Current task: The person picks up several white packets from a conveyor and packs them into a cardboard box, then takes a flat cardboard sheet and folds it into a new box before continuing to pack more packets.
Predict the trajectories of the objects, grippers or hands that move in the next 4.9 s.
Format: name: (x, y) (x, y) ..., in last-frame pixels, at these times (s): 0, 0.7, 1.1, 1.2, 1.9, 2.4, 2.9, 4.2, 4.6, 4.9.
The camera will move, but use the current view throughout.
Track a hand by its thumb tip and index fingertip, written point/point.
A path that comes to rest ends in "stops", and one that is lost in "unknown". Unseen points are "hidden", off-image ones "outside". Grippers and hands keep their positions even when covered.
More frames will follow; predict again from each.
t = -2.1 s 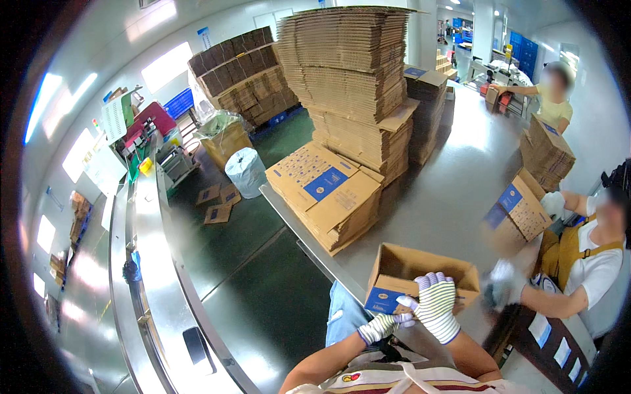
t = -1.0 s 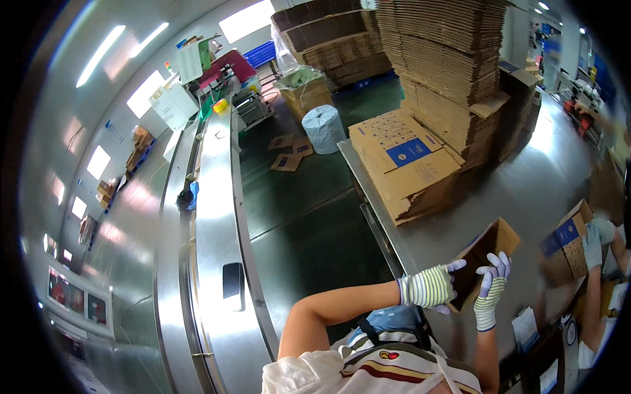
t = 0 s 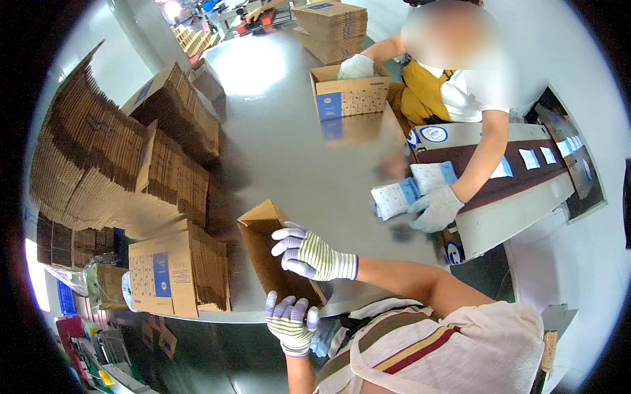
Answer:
open cardboard box with blue label: (279, 256) (279, 256) (280, 255) (279, 256) (281, 254) (281, 255) (280, 255) (270, 249) (267, 248) (263, 236)
bunch of white and blue packets: hidden hidden hidden hidden (398, 194) (398, 194) (398, 194) (390, 215) (335, 230) (253, 264)
left hand: (314, 305)/(306, 305) (307, 305)/(305, 304) (306, 304)/(304, 303) (306, 305)/(303, 303) (305, 304)/(303, 304) (303, 304)/(302, 304) (305, 304)/(302, 303) (319, 293)/(302, 271) (321, 289)/(307, 270) (325, 288)/(315, 276)
right hand: (288, 267)/(290, 264) (287, 266)/(289, 261) (286, 266)/(288, 263) (285, 266)/(287, 263) (285, 266)/(287, 264) (285, 265)/(287, 263) (283, 267)/(284, 262) (400, 218)/(395, 202) (349, 248)/(335, 221) (273, 266)/(258, 257)

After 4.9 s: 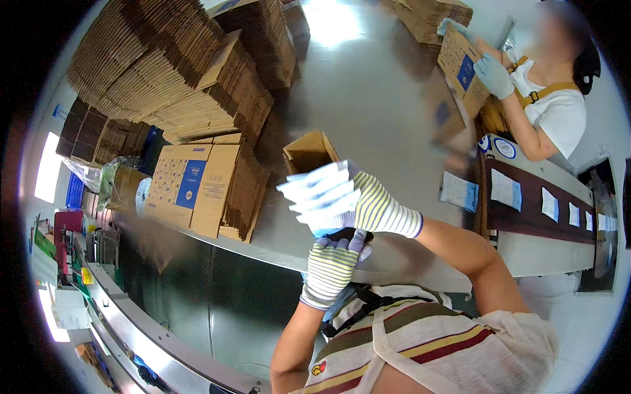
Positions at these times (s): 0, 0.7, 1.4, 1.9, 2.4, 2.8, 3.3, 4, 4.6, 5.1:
open cardboard box with blue label: (320, 177) (330, 199) (329, 182) (331, 184) (329, 183) (330, 179) (341, 182) (337, 203) (327, 205) (326, 207)
bunch of white and blue packets: (320, 197) (341, 234) hidden hidden hidden hidden hidden (352, 249) stops
bunch of white and blue packets: (459, 191) (459, 191) (459, 191) (459, 191) (441, 210) (402, 167) (327, 180) (346, 225) stops
left hand: (363, 251)/(358, 235) (336, 196)/(334, 193) (350, 226)/(341, 218) (349, 224)/(340, 216) (351, 224)/(341, 218) (358, 223)/(349, 214) (372, 221)/(362, 214) (353, 199)/(349, 199) (344, 219)/(332, 197) (343, 220)/(332, 198)
right hand: (329, 208)/(314, 194) (355, 265)/(343, 203) (372, 239)/(372, 181) (468, 176)/(463, 154) (442, 218)/(442, 196) (395, 183)/(384, 161) (345, 198)/(339, 156) (359, 232)/(355, 182) (393, 211)/(397, 177) (466, 169)/(466, 152)

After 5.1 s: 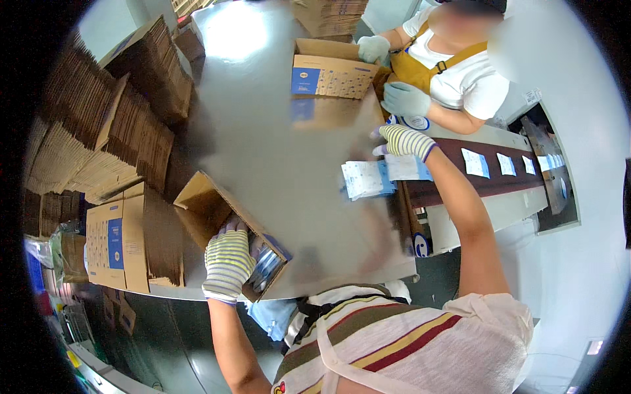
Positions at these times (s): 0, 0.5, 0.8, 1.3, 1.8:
bunch of white and blue packets: (368, 179) (342, 213) (269, 206) (191, 217) (194, 222)
left hand: (255, 244)/(238, 224) (256, 247)/(239, 228) (260, 242)/(241, 225) (267, 241)/(249, 230) (268, 241)/(252, 230)
right hand: (374, 154)/(372, 136) (364, 215)/(356, 193) (302, 216)/(288, 192) (213, 219)/(199, 183) (214, 230)/(190, 180)

